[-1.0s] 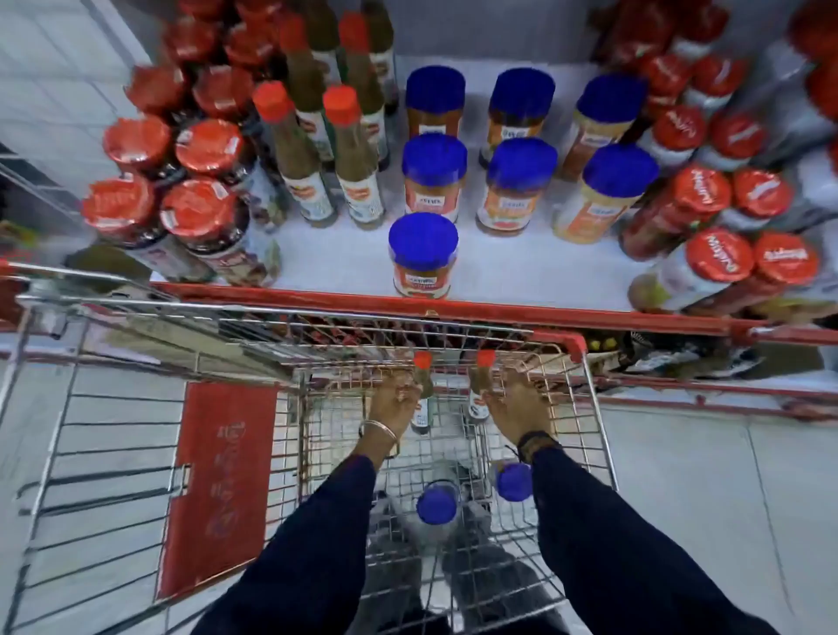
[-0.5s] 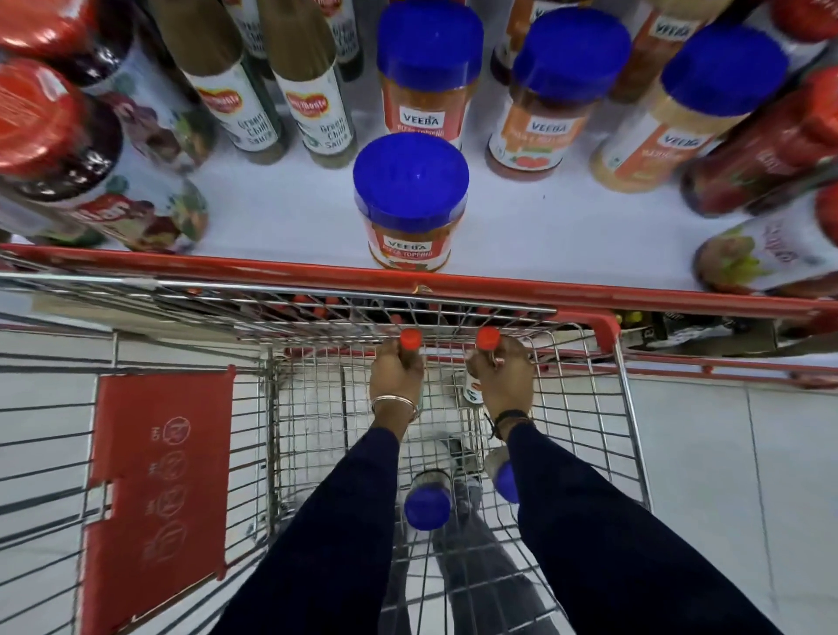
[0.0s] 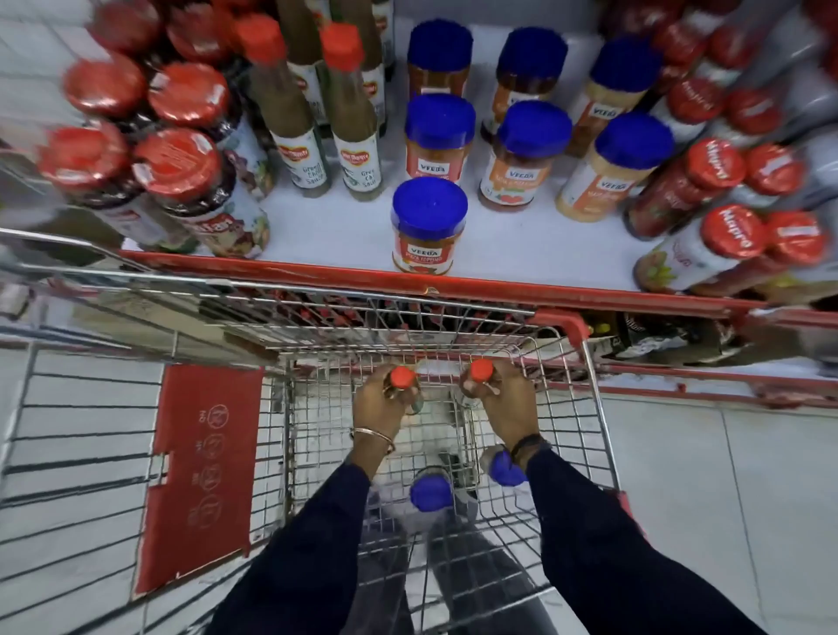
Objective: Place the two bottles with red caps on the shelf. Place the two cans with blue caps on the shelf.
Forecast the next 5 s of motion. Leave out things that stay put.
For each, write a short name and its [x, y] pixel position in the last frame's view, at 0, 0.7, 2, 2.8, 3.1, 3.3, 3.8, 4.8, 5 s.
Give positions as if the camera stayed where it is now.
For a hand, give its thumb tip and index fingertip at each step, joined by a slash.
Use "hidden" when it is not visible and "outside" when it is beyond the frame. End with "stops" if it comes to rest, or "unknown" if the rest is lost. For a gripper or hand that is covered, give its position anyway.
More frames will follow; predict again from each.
green sauce bottle with red cap: [406, 389] [236, 287] [279, 196] stops
green sauce bottle with red cap: [477, 381] [399, 273] [357, 204] stops
blue-capped jar with green label: [432, 488] [432, 488] [432, 488] [443, 480] [459, 441] [489, 398] [573, 228] [540, 234] [540, 234]
blue-capped jar with orange label: [503, 466] [503, 466] [503, 466] [497, 465] [513, 443] [551, 410] [664, 240] [624, 243] [624, 243]
left hand: [417, 391]/[405, 375] [235, 267]/[190, 202] [397, 382]/[382, 338] [426, 500]/[433, 462] [442, 464]/[452, 419] [476, 426]/[487, 365] [557, 249]/[594, 161] [475, 228]/[476, 181] [280, 180]/[242, 105]
right hand: [467, 385]/[473, 374] [391, 251]/[411, 152] [441, 387]/[453, 353] [516, 481]/[498, 447] [536, 465]/[519, 426] [564, 439]/[561, 383] [680, 266]/[689, 189] [570, 245]/[581, 176] [420, 228]/[424, 167]

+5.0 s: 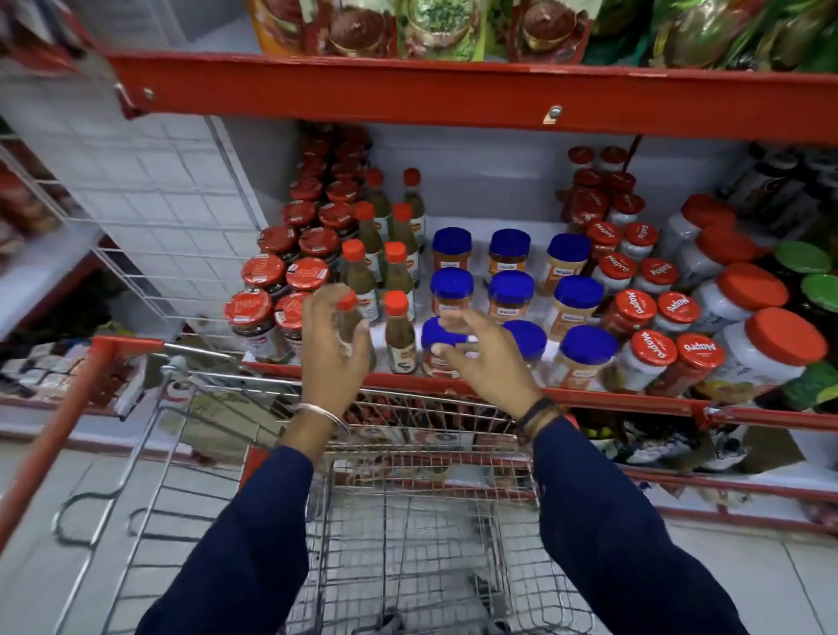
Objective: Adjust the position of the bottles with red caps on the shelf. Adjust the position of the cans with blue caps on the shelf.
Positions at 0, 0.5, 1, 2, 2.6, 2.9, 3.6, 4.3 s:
left hand: [363, 323]/[350, 290] [352, 323]/[352, 296] [360, 318]/[338, 300] [360, 332]/[349, 311] [493, 346]/[487, 343] [482, 339]/[484, 347] [570, 388]/[561, 369] [579, 346]/[573, 349]
right hand: [436, 346]/[439, 314] [387, 329]/[390, 302] [376, 324]/[392, 303] [445, 338]/[460, 326] [556, 361]/[537, 346] [561, 360]/[536, 346] [635, 384]/[607, 369] [664, 360]/[607, 348]

